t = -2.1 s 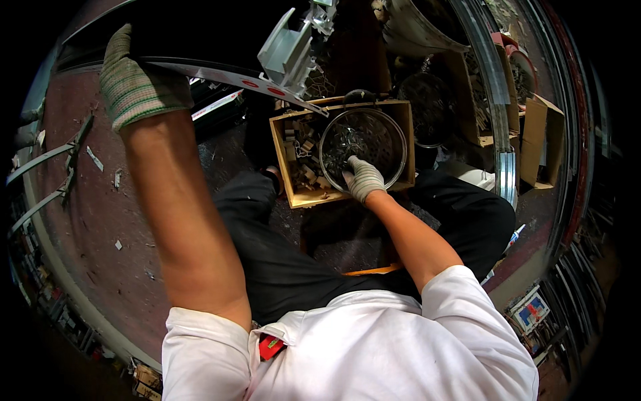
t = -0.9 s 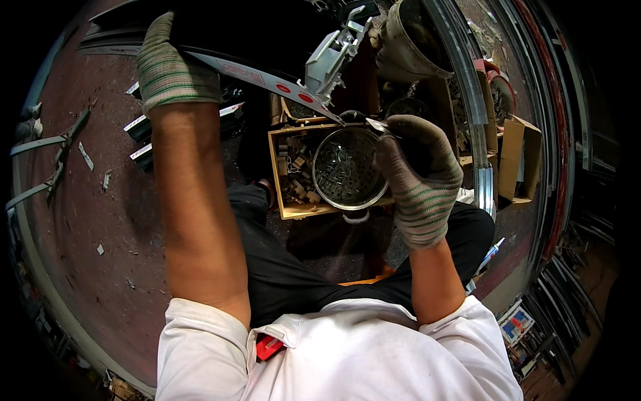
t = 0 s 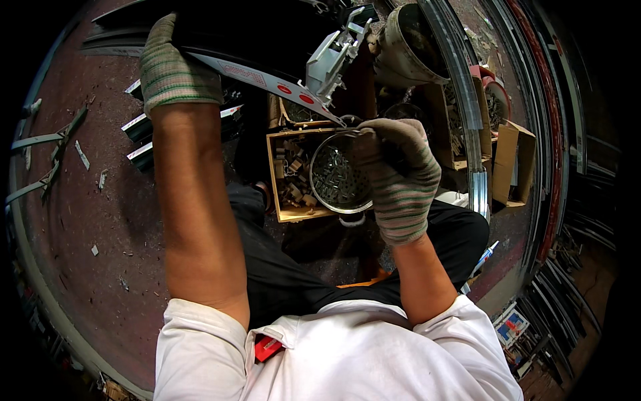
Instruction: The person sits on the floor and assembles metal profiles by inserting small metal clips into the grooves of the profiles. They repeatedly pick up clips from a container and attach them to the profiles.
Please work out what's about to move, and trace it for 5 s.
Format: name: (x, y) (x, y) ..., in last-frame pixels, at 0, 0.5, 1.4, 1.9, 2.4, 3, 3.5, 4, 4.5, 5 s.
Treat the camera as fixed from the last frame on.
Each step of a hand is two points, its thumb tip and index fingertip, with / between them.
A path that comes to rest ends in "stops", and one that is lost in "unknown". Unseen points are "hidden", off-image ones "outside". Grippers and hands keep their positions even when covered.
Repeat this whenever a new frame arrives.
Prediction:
black aluminum profile: (228, 42) (227, 41) (226, 42) (222, 46) (226, 47) (316, 14) (454, 54) (413, 72) (289, 60) (273, 32)
small metal clip: (351, 131) (360, 114) (342, 121) (326, 118) hidden hidden hidden hidden hidden hidden
left hand: (172, 14)/(178, 15) (177, 12)/(183, 14) (174, 16)/(179, 16) (175, 21)/(179, 21) (176, 22)/(183, 24) (292, 5)/(311, 24) (389, 13)/(398, 33) (420, 93)/(404, 88) (287, 27)/(274, 39) (271, 10)/(271, 30)
right hand: (364, 136)/(371, 126) (372, 128)/(382, 113) (352, 132)/(361, 121) (337, 132)/(339, 122) (326, 128)/(329, 118) (382, 90)/(389, 62) unknown

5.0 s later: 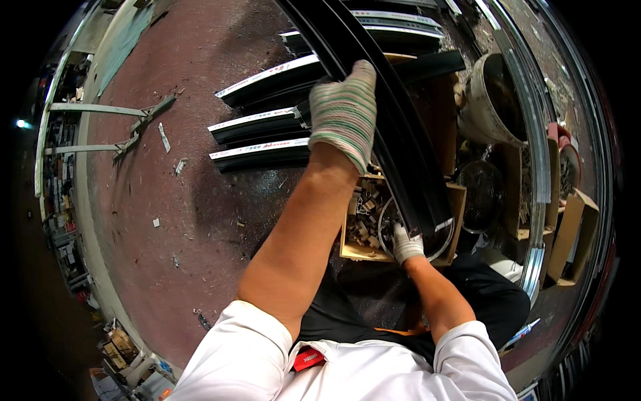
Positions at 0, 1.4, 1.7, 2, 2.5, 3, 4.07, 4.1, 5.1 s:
black aluminum profile: (366, 85) (355, 109) (360, 111) (368, 112) (365, 111) (369, 112) (366, 103) stops
small metal clip: hidden (472, 169) (481, 172) (488, 180) (478, 187) (469, 185) (457, 197) (457, 197) (452, 199)
left hand: (364, 64)/(364, 82) (323, 55)/(319, 61) (332, 48)/(327, 57) (346, 49)/(340, 57) (346, 51)/(340, 59) (350, 48)/(344, 57) (346, 50)/(332, 58) (345, 50)/(332, 58) (350, 50)/(345, 56)
right hand: (396, 240)/(396, 228) (479, 177)/(481, 162) (485, 177)/(489, 158) (486, 190)/(494, 170) (485, 185)/(496, 169) (473, 190)/(481, 175) (459, 206)/(468, 196) (458, 207)/(467, 196) (456, 211)/(461, 204)

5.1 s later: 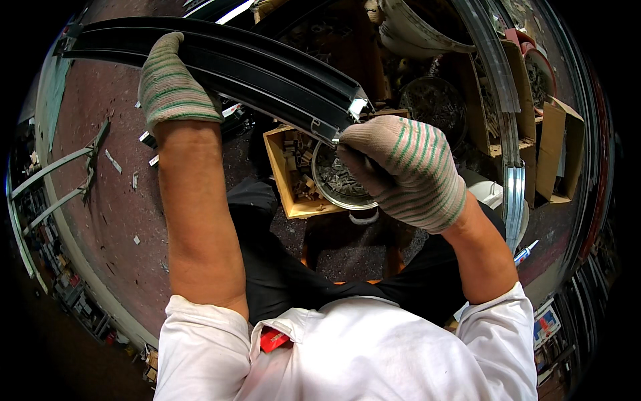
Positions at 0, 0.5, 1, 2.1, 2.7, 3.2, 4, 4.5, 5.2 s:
black aluminum profile: (228, 65) (221, 68) (214, 69) (203, 54) (200, 45) (197, 46) (204, 51) (203, 53) (216, 55)
left hand: (177, 29)/(181, 35) (183, 33)/(189, 46) (178, 37)/(181, 44) (174, 48)/(172, 45) (179, 39)/(179, 34) (178, 41)/(178, 34) (173, 42)/(179, 37) (175, 41)/(181, 37) (172, 36)/(177, 36)
right hand: (353, 152)/(349, 142) (338, 152)/(333, 138) (334, 148)/(332, 138) (453, 118)/(460, 107) (496, 255)/(515, 255) (496, 255)/(513, 252) (499, 256)/(512, 257) (499, 264)/(514, 267) (496, 225)/(492, 177)

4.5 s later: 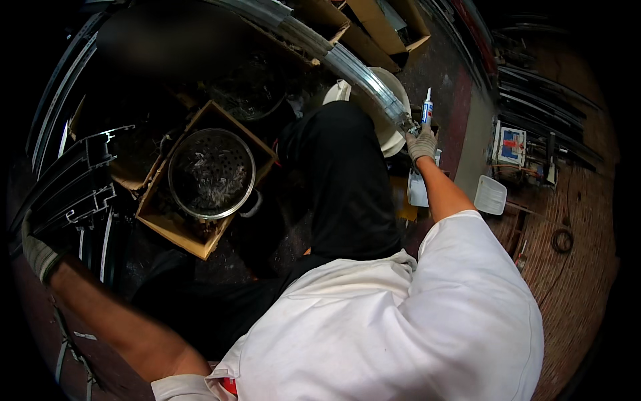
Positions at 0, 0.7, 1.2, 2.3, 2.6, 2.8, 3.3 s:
black aluminum profile: (55, 200) (57, 196) (53, 216) (52, 220) (53, 225) (52, 223) (55, 230)
long silver latch strip: hidden (228, 90) (129, 186) (101, 199) (132, 168) (133, 168) (125, 203)
left hand: (35, 208)/(38, 202) (29, 208)/(32, 205) (24, 233)/(27, 225) (26, 240)/(28, 237) (25, 244)/(29, 239) (23, 246)/(27, 243) (26, 249)/(30, 244)
right hand: (408, 133)/(424, 123) (249, 104)/(245, 77) (139, 180)/(141, 169) (126, 223)/(116, 193) (162, 187)/(154, 169) (204, 174)/(206, 155) (207, 181)/(208, 164)

